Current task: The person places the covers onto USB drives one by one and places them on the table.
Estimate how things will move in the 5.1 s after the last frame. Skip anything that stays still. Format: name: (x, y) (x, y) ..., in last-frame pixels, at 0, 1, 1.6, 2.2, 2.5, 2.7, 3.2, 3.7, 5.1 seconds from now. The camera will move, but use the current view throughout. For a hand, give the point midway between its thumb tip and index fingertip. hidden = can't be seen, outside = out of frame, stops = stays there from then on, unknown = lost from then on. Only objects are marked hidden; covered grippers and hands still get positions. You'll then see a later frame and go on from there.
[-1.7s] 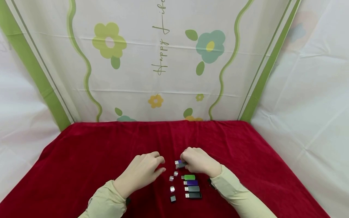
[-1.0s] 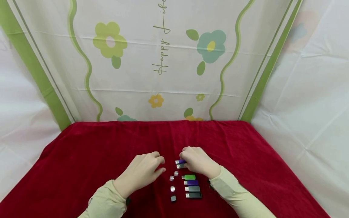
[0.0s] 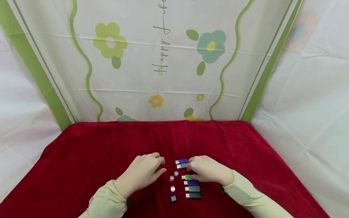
green USB drive: (188, 177) (187, 177) (189, 171) (184, 162) (183, 159) (184, 156) (186, 153) stops
left hand: (164, 170) (163, 174) (162, 175) (162, 177) (163, 177) (165, 174) (170, 168) (173, 173) (171, 175)
right hand: (192, 177) (193, 179) (195, 173) (187, 166) (184, 163) (185, 160) (187, 158) stops

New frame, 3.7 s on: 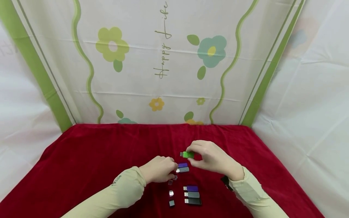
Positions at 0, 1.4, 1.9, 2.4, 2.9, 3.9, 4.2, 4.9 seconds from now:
green USB drive: (187, 155) (186, 157) (186, 158) (184, 160) (181, 162) (175, 167) stops
clear USB cap: (175, 177) hidden (164, 166) (161, 164) (161, 163) (165, 167) (166, 166) (169, 165)
left hand: (172, 176) (171, 178) (162, 171) (158, 169) (159, 168) (161, 171) stops
right hand: (189, 160) (188, 162) (188, 162) (186, 164) (183, 166) (178, 171) stops

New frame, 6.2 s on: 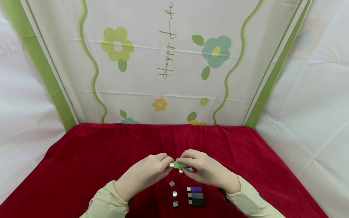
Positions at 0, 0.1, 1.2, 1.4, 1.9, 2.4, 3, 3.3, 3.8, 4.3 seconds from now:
green USB drive: (178, 165) (178, 165) (176, 162) (177, 162) (178, 161) (184, 163) (187, 170) (186, 173) stops
clear USB cap: (171, 165) (171, 165) (171, 163) (171, 162) (172, 161) (179, 164) (182, 171) stops
left hand: (169, 169) (169, 169) (169, 168) (169, 168) (166, 168) (163, 171) (163, 175) stops
right hand: (179, 169) (179, 169) (179, 166) (180, 166) (182, 164) (186, 166) (190, 173) (190, 176) (190, 178) (193, 178)

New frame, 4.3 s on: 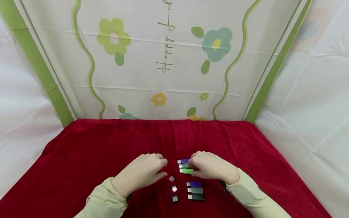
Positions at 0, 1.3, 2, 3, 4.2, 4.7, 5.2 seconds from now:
purple USB drive: (194, 184) (192, 182) (193, 182) (197, 166) stops
left hand: (163, 175) (163, 179) (164, 180) (168, 184) (170, 184) (171, 181) (173, 176)
right hand: (193, 175) (197, 183) (199, 184) (200, 170) stops

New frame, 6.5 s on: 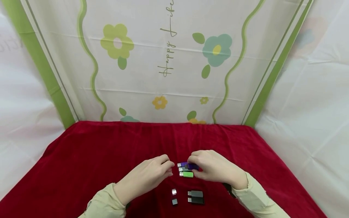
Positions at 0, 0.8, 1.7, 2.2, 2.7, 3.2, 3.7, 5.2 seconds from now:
purple USB drive: (192, 167) (191, 166) (188, 165) (186, 165) (185, 166) stops
right hand: (193, 170) (193, 170) (188, 169) (186, 168) (183, 170) stops

